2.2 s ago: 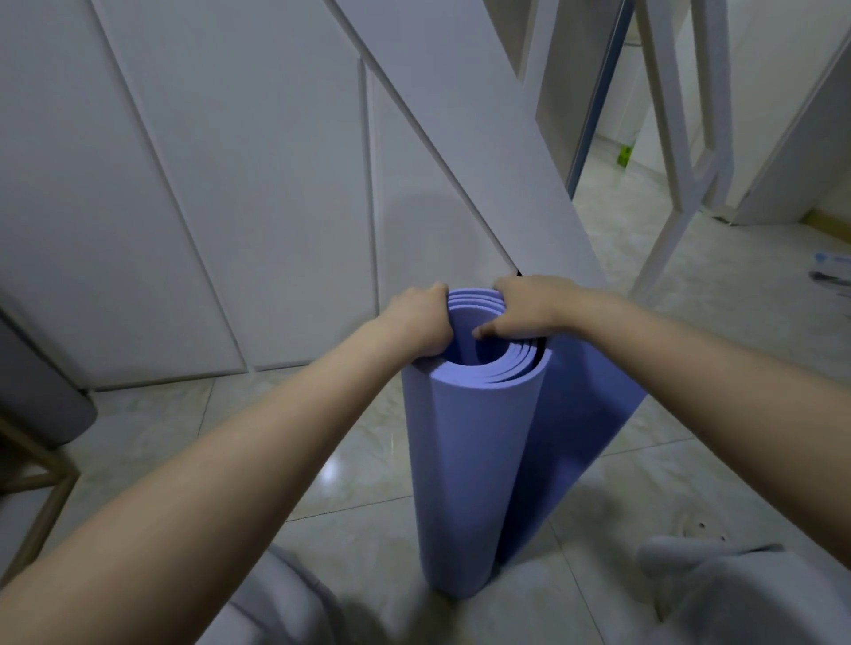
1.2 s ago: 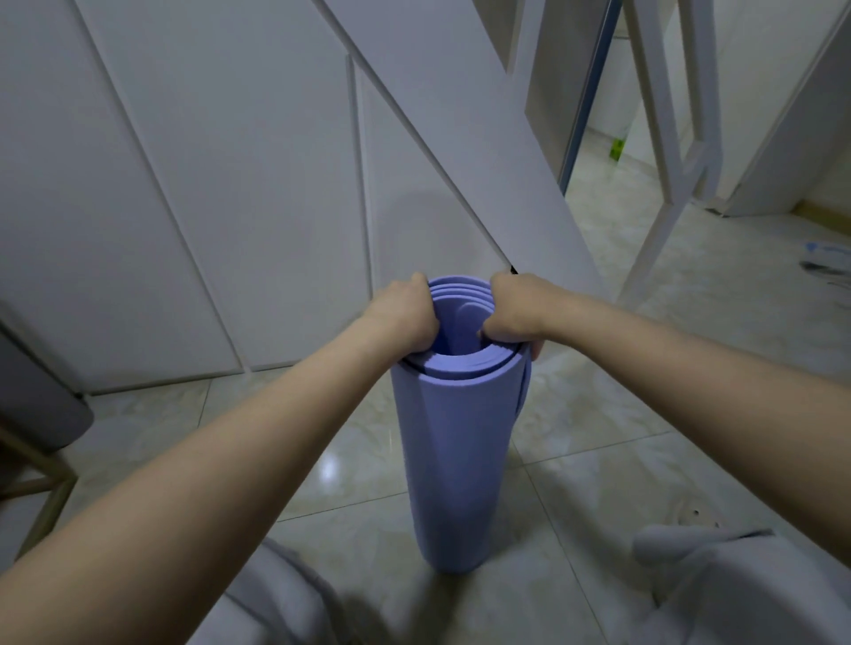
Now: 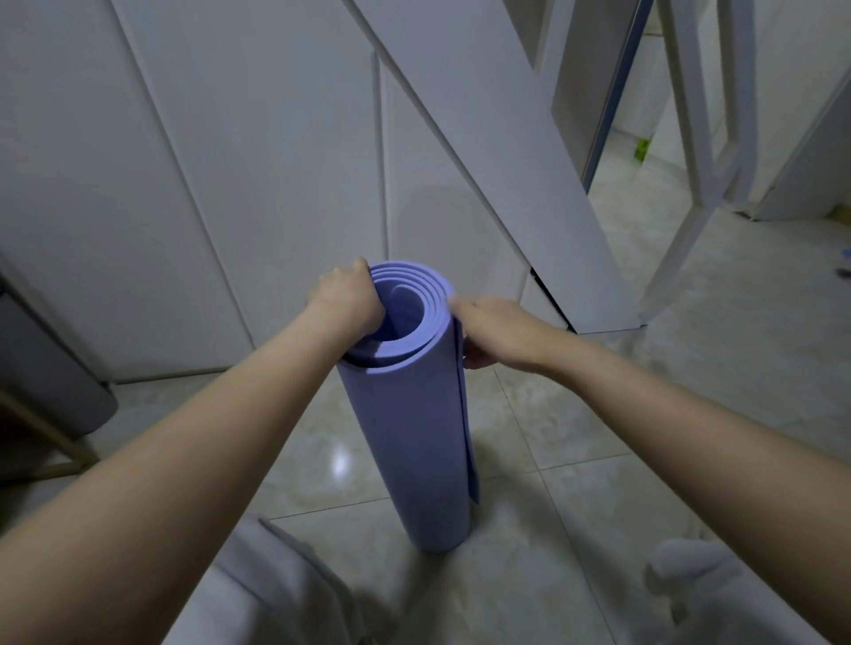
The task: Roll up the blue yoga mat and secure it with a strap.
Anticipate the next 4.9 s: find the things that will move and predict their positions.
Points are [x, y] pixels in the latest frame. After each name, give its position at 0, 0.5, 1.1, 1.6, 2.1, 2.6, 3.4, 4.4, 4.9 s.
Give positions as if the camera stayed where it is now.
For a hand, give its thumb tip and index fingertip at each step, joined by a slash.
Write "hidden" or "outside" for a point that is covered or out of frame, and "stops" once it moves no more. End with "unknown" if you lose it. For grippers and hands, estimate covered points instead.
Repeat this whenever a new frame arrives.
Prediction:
blue yoga mat: [414, 399] [430, 410] [344, 402] [128, 496] outside outside [299, 392] [416, 401] [407, 399]
black elastic strap: hidden hidden hidden outside outside outside [133, 433] [398, 311] [384, 324]
left hand: [363, 294]/[357, 275] [418, 310]/[394, 273] [286, 334]/[270, 317] [59, 478]/[33, 467] outside outside [140, 340]/[166, 309] [389, 283]/[396, 254] [391, 278]/[400, 254]
right hand: [439, 298]/[444, 339] [467, 325]/[484, 307] [366, 328]/[375, 307] [142, 439]/[169, 406] outside [12, 585]/[21, 552] [311, 320]/[330, 298] [433, 301]/[409, 257] [404, 269]/[400, 268]

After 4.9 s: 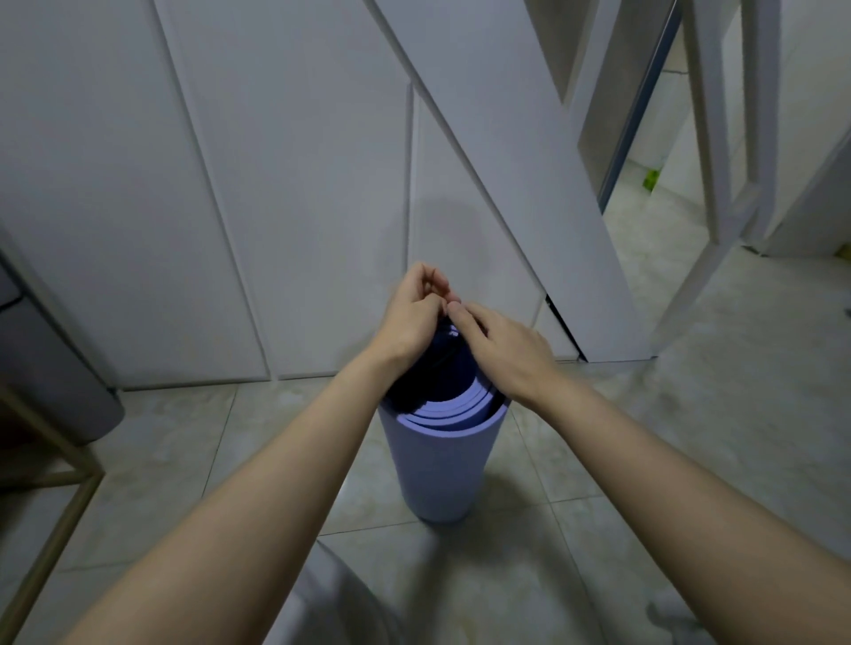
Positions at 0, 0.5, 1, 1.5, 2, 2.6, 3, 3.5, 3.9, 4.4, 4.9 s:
blue yoga mat: [444, 439] [453, 427] [462, 424] [457, 415] [453, 415] [442, 412] [434, 410] [436, 408] [429, 403] [419, 398] [405, 400]
black elastic strap: [432, 366] [460, 337] [466, 325] [460, 310] [450, 314] [434, 313] [422, 312] [425, 306] [411, 297] [403, 308] [390, 308]
left hand: [431, 313]/[443, 291] [418, 308]/[426, 287] [409, 328]/[428, 342] [422, 310]/[426, 335] [420, 326]/[418, 320] [411, 319]/[425, 317] [386, 337]/[387, 326] [395, 313]/[400, 337] [366, 338]/[367, 329] [357, 338]/[362, 346] [357, 314]/[357, 332]
right hand: [448, 307]/[440, 303] [493, 318]/[470, 289] [520, 311]/[501, 305] [512, 296]/[502, 295] [500, 288]/[479, 294] [478, 286]/[462, 290] [477, 290]/[454, 286] [482, 288]/[462, 292] [479, 288]/[463, 300] [459, 283]/[450, 290] [446, 284]/[434, 297]

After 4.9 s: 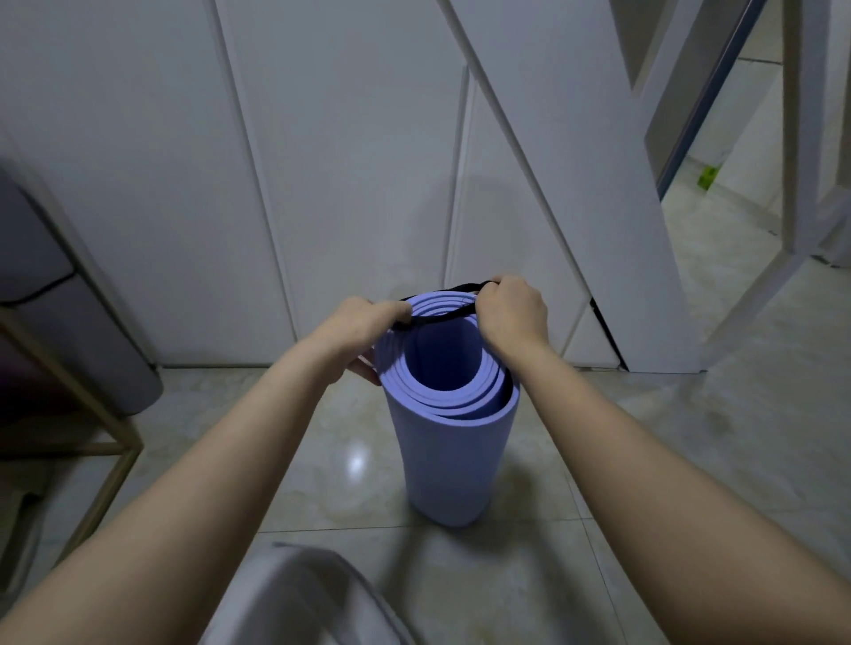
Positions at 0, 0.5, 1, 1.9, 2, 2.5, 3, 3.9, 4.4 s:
blue yoga mat: [448, 412] [454, 412] [463, 408] [486, 401] [486, 402] [483, 395] [491, 388] stops
black elastic strap: [443, 315] [447, 308] [458, 303] [509, 305] [505, 302] [495, 306] [499, 313] [506, 319] [495, 380]
left hand: [404, 317]/[402, 336] [427, 332]/[420, 313] [437, 324]/[431, 307] [454, 299]/[448, 313] [456, 315]/[450, 316] [442, 365]/[421, 321] [444, 342]/[442, 334] [485, 342]/[467, 340] [454, 369]/[447, 358]
right hand: [500, 289]/[484, 302] [501, 303]/[472, 300] [509, 309]/[518, 338] [509, 367]/[553, 343] [512, 364]/[560, 344] [512, 348]/[557, 336] [519, 338]/[550, 330] [524, 341]/[544, 335] [522, 390]/[535, 389]

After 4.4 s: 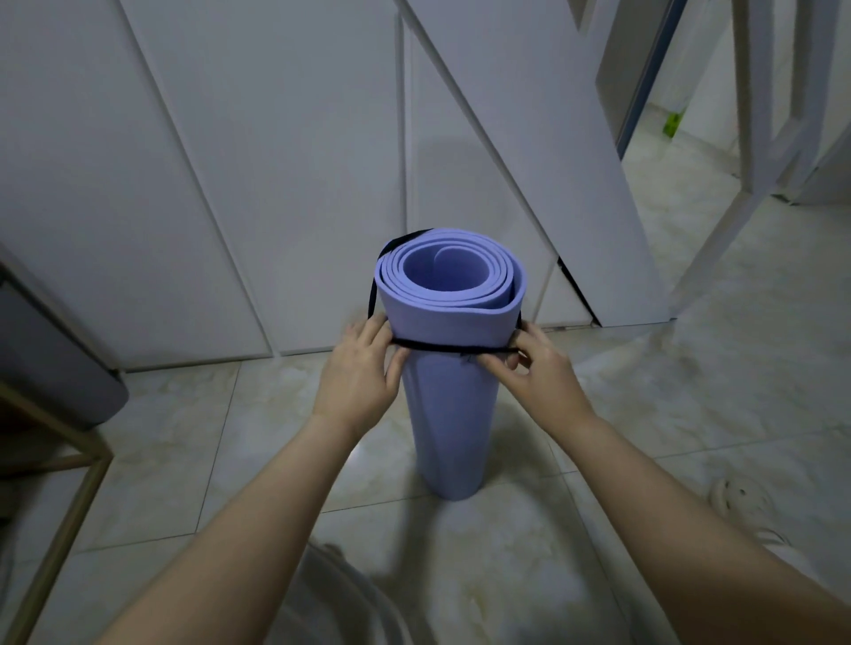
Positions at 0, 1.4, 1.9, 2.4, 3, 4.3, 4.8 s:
blue yoga mat: [449, 359] [453, 360] [448, 354] [440, 353] [444, 350] [460, 329] [462, 322]
black elastic strap: [449, 348] [452, 365] [446, 359] [439, 361] [444, 380] [448, 379] [447, 398]
left hand: [405, 342]/[400, 331] [383, 305]/[394, 295] [386, 286]/[398, 258] [367, 329]/[384, 307] [380, 345]/[401, 322] [399, 354]/[412, 341] [401, 363]/[413, 353]
right hand: [477, 356]/[492, 353] [521, 322]/[506, 342] [509, 315]/[510, 324] [520, 335]/[501, 335] [503, 344]/[493, 344] [499, 351]/[487, 350] [489, 374]/[480, 371]

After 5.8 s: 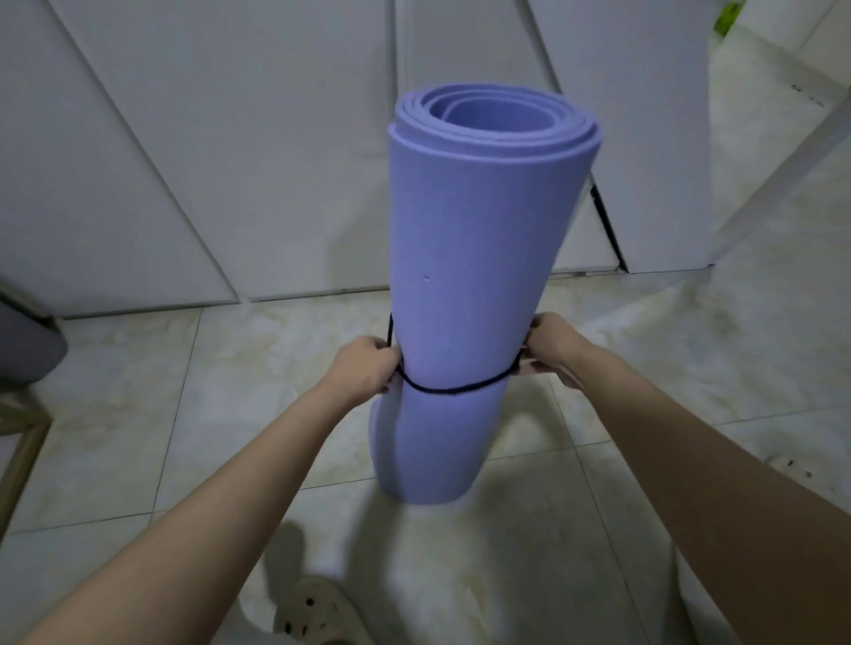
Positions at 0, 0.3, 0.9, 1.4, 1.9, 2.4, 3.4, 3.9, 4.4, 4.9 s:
blue yoga mat: [465, 282] [458, 291] [478, 308] [424, 287] [458, 293] [420, 378] [337, 538] [280, 498] [259, 467] [205, 483]
black elastic strap: [452, 390] [442, 413] [445, 441] [421, 436] [426, 439] [415, 496] outside [276, 603] [243, 621] outside
left hand: [394, 349]/[396, 366] [378, 333]/[398, 320] [375, 378]/[377, 393] [373, 395]/[364, 391] [368, 400]/[360, 329] [328, 326]/[372, 350] [249, 289]/[234, 351] [157, 280]/[207, 317] [100, 278]/[122, 335] [74, 219]/outside
right hand: [517, 334]/[502, 333] [513, 354]/[505, 347] [522, 400]/[520, 395] [487, 329]/[464, 344] [523, 291]/[484, 302] [507, 334]/[486, 329] [240, 322]/[297, 336] [170, 390]/[153, 248] [208, 243]/[168, 161] [82, 262]/[62, 214]

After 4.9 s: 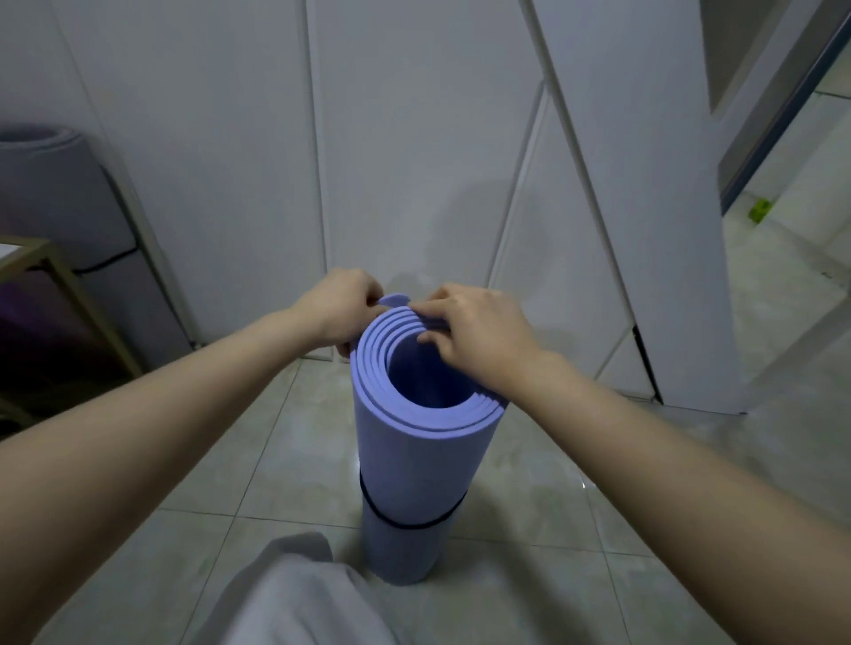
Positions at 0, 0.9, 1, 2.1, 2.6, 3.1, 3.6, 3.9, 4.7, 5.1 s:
blue yoga mat: [420, 439] [427, 437] [425, 436] [236, 340] [166, 263] [184, 256] [172, 253] [176, 253] [189, 254] [189, 254]
black elastic strap: [410, 525] [422, 512] [420, 509] [251, 400] [184, 312] [198, 291] [186, 283] [191, 283] stops
left hand: [389, 301]/[364, 320] [439, 326]/[431, 306] [434, 324]/[427, 298] [103, 210]/[121, 199] outside [8, 295]/outside [8, 300]/outside [10, 301]/outside [82, 338]/[72, 318] [291, 414]/[281, 401]
right hand: [414, 322]/[400, 301] [449, 322]/[466, 294] [454, 330]/[477, 297] [244, 274]/[215, 249] [156, 185]/[132, 156] [177, 190]/[159, 166] [161, 191]/[129, 148] [171, 194]/[148, 157] [224, 250]/[215, 231] [386, 352]/[378, 336]

